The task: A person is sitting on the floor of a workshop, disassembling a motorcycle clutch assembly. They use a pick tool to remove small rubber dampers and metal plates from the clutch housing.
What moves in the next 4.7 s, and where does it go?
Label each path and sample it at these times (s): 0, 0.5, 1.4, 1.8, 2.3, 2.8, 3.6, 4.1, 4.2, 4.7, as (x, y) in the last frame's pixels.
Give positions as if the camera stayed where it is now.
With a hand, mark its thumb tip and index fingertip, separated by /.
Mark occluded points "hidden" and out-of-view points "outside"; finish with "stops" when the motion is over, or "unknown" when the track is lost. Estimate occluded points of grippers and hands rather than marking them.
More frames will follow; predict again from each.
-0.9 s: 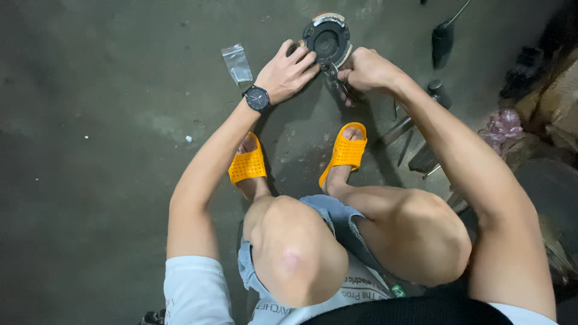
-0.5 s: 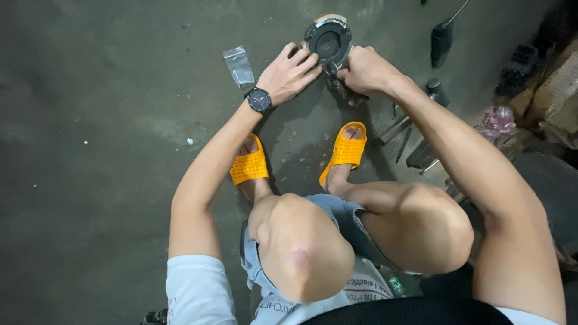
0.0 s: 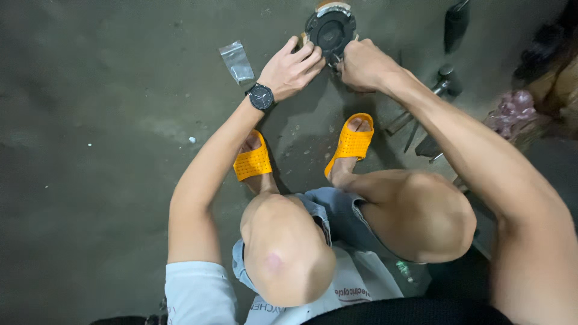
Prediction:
round black plate assembly with curved shoes: (331, 32) (331, 41) (346, 49) (341, 46) (314, 53) (313, 63) (275, 59) (199, 94) (162, 116) (206, 191)
metal pliers: (338, 66) (356, 94) outside outside outside hidden hidden hidden hidden hidden
thin metal pick tool: hidden hidden (430, 101) (415, 93) (453, 125) (427, 145) hidden hidden hidden hidden
black metal drum housing: hidden hidden outside outside outside outside outside outside outside (430, 167)
left hand: (318, 61)/(320, 55) (320, 65)/(318, 63) (346, 78)/(349, 23) (343, 69)/(340, 20) (319, 77)/(314, 27) (318, 82)/(317, 34) (275, 93)/(275, 33) (217, 120)/(175, 64) (156, 133)/(146, 95) (186, 201)/(189, 179)
right hand: (339, 65)/(355, 71) (342, 66)/(350, 74) (422, 119)/(426, 116) (410, 115)/(415, 111) (428, 136)/(434, 136) unknown

